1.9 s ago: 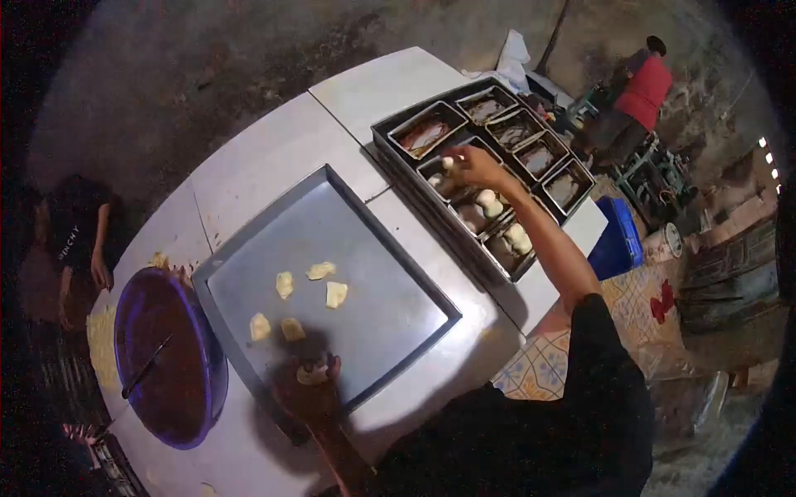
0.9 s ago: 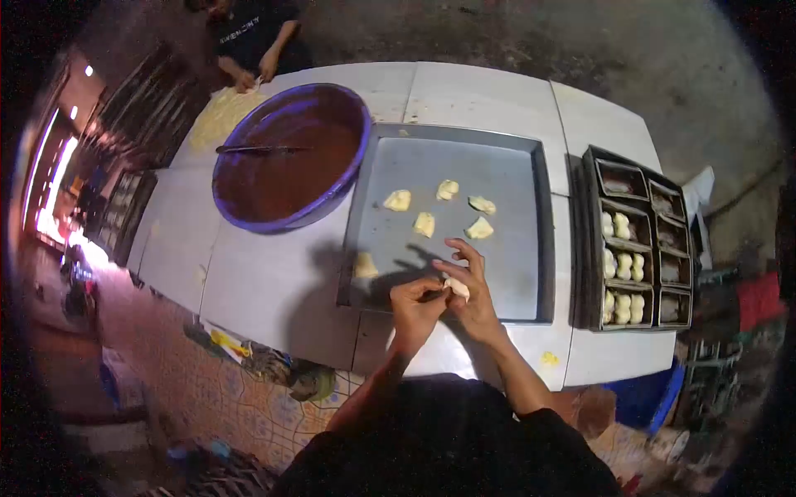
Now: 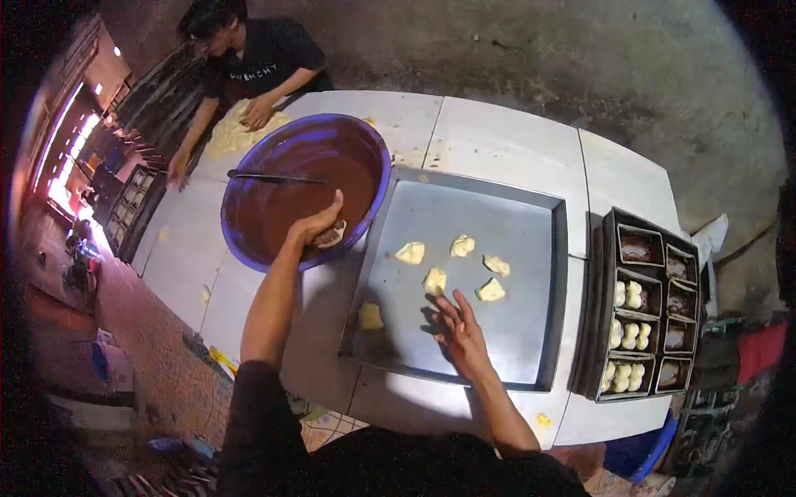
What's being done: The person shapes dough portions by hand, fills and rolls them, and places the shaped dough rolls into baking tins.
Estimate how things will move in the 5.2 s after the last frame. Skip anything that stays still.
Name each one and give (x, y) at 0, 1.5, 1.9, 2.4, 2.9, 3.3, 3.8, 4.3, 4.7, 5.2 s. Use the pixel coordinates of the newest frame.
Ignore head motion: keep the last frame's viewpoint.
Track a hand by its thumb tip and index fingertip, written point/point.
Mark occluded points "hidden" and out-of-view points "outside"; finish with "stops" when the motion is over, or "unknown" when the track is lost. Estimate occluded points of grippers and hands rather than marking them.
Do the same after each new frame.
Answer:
pale dough portion: (330, 236) (452, 332) (454, 323) (454, 323) (454, 323) (454, 323) (454, 323) (454, 323) (449, 321) (443, 318)
pale dough portion: (490, 291) (490, 291) (490, 295) (439, 349) (361, 225) (346, 219) (420, 331) (445, 376) (459, 330) (439, 326)
left hand: (335, 184)/(335, 222) (446, 355)/(433, 319) (406, 342)/(412, 340) (435, 354)/(438, 347) (332, 195)/(351, 219) (352, 216)/(334, 226) (427, 345)/(429, 333) (442, 360)/(442, 358) (437, 346)/(413, 304) (446, 303)/(446, 277)
right hand: (460, 322)/(457, 289) (455, 339)/(447, 319) (488, 295)/(485, 283) (459, 333)/(446, 323) (456, 335)/(452, 283) (444, 313)/(451, 285) (429, 358)/(430, 340) (446, 373)/(445, 357) (456, 339)/(449, 319) (440, 327)/(445, 308)

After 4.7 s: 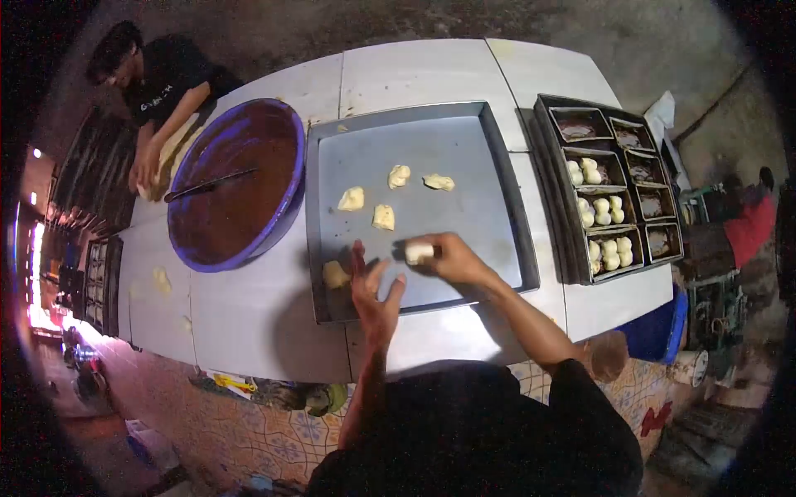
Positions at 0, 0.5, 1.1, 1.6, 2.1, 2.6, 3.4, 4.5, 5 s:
pale dough portion: (412, 252) (404, 252) (606, 165) stops
pale dough portion: (419, 252) (404, 260) (608, 174) stops
pale dough portion: (384, 217) (384, 217) (375, 211) (422, 263) (417, 284) (274, 208) (400, 273) (418, 246) (418, 246)
pale dough portion: (438, 181) (438, 181) (438, 181) (438, 181) (438, 181) (438, 181) (438, 181) (434, 172) (410, 265)
left hand: (401, 274)/(360, 239) (398, 232)/(389, 207) (377, 216)/(373, 201) (419, 266)/(413, 248) (375, 284)/(408, 270) (265, 164)/(283, 205) (400, 278)/(392, 260) (369, 270)/(373, 270) (405, 273)/(398, 257)
right hand: (419, 262)/(404, 244) (405, 260)/(403, 241) (605, 165)/(612, 151) (435, 266)/(434, 256) (404, 300)/(393, 254) (403, 252)/(396, 218) (416, 282)/(407, 268) (442, 179)/(423, 167) (409, 263)/(402, 250)

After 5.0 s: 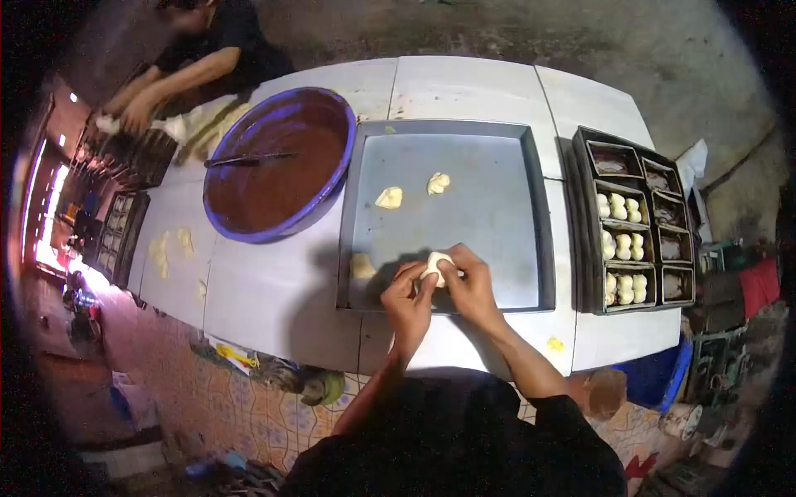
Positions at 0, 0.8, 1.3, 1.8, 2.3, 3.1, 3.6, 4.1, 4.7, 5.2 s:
pale dough portion: (449, 251) (449, 251) (449, 251) (449, 251) (449, 251) (589, 250) (667, 240) stops
pale dough portion: (438, 267) (317, 192) (414, 257) (440, 290) (439, 286) (577, 261) (665, 248) stops
pale dough portion: (362, 266) (362, 266) (362, 266) (362, 266) (362, 266) (356, 270) (410, 272) (466, 274) (442, 275) (319, 189)
left hand: (435, 272)/(431, 255) (318, 146)/(324, 180) (390, 228)/(415, 231) (433, 290)/(434, 285) (425, 286)/(420, 269) (369, 270)/(368, 262) (411, 264)/(417, 256) (475, 258)/(468, 232) (396, 265)/(441, 258) (315, 135)/(323, 174)
right hand: (440, 263)/(435, 250) (420, 251)/(439, 207) (428, 254)/(418, 254) (436, 292)/(431, 280) (441, 289)/(429, 263) (584, 264)/(589, 237) (668, 240)/(681, 229) (479, 281)/(483, 255) (436, 287)/(424, 249) (442, 243)/(439, 211)

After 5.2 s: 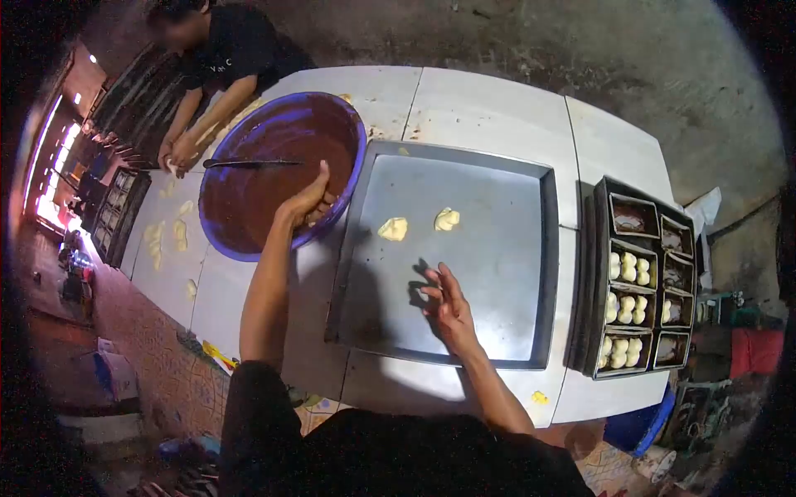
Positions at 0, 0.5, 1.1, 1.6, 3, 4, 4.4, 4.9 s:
pale dough portion: (318, 211) (420, 294) (449, 349) (435, 293) hidden (436, 298) (436, 298) (433, 278)
pale dough portion: (446, 220) (446, 220) (446, 220) (446, 220) (309, 169) (434, 334) (428, 341) (432, 291)
left hand: (319, 154)/(324, 196) (400, 285)/(420, 282) (443, 339)/(442, 338) (401, 310)/(387, 290) (316, 162)/(322, 173) (424, 338)/(429, 331) (428, 331)/(417, 314) (384, 251)/(378, 239)
right hand: (442, 304)/(444, 260) (431, 308)/(433, 294) (445, 350)/(445, 328) (435, 301)/(428, 281) (435, 307)/(437, 262) (440, 333)/(438, 320) (427, 329)/(429, 303) (437, 277)/(442, 255)

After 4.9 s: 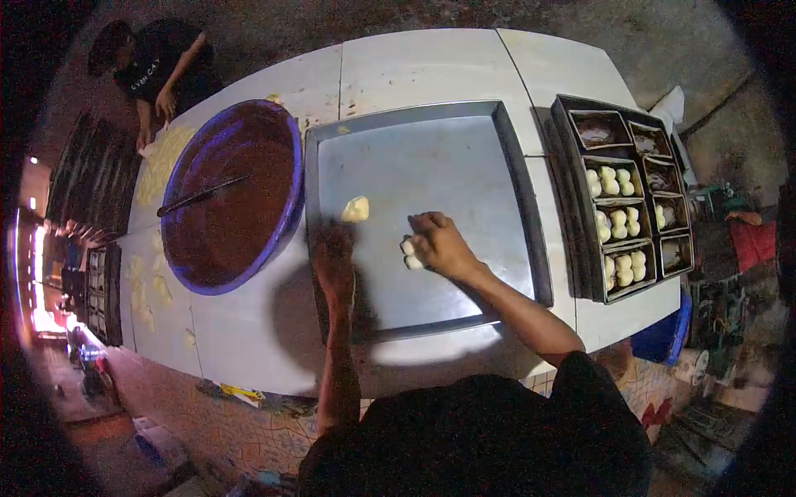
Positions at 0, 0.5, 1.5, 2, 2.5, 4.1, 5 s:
pale dough portion: (408, 247) (610, 232) (668, 209) stops
pale dough portion: (413, 261) (598, 232) (670, 221) stops
pale dough portion: (356, 210) (334, 210) (477, 277) (452, 326) (246, 187) (473, 352) hidden
left hand: (350, 236)/(342, 226) (340, 202)/(336, 195) (499, 270)/(477, 234) (436, 320)/(448, 314) (251, 170)/(258, 183) (445, 331)/(441, 317) (302, 362)/(292, 354)
right hand: (412, 245)/(411, 221) (608, 246)/(607, 220) (501, 296)/(513, 266) (449, 337)/(433, 302) (428, 277)/(419, 231) (478, 357)/(464, 332) (463, 310)/(461, 313)

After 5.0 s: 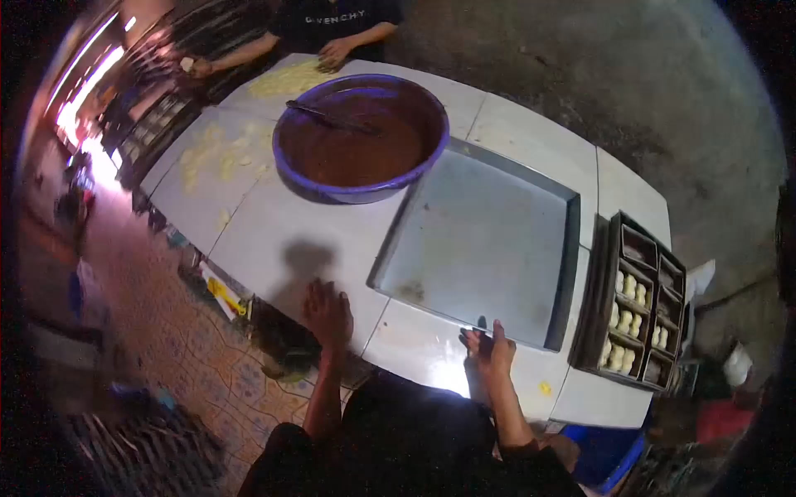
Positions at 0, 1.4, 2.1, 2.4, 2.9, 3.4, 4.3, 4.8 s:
gray metal baking tray: (483, 242) (510, 128) (508, 126) (508, 126) (508, 126) (508, 126) (508, 126) (509, 154)
pale dough portion: hidden (262, 174) (262, 174) (262, 174) (362, 266) (493, 298) (450, 288) (450, 288)
pale dough portion: hidden (207, 168) (208, 171) (208, 172) (288, 271) (374, 275) stops
pale dough portion: hidden (208, 157) (202, 161) (200, 162) (256, 268) (323, 292) (343, 300) (360, 294)
pale dough portion: hidden (204, 151) (204, 160) (204, 164) (281, 278) (329, 288) (431, 297) (431, 297)
left hand: (334, 293)/(329, 282) (221, 194)/(219, 189) (233, 160)/(226, 156) (208, 168)/(204, 168) (278, 272)/(283, 249) (332, 288)/(342, 276) (330, 275)/(339, 266) (345, 281)/(352, 267)
right hand: (495, 320)/(489, 325) (486, 169)/(489, 173) (411, 214)/(413, 209) (257, 177)/(256, 165) (350, 250)/(352, 247) (474, 286)/(490, 273) (482, 231)/(491, 219) (503, 200)/(510, 190)

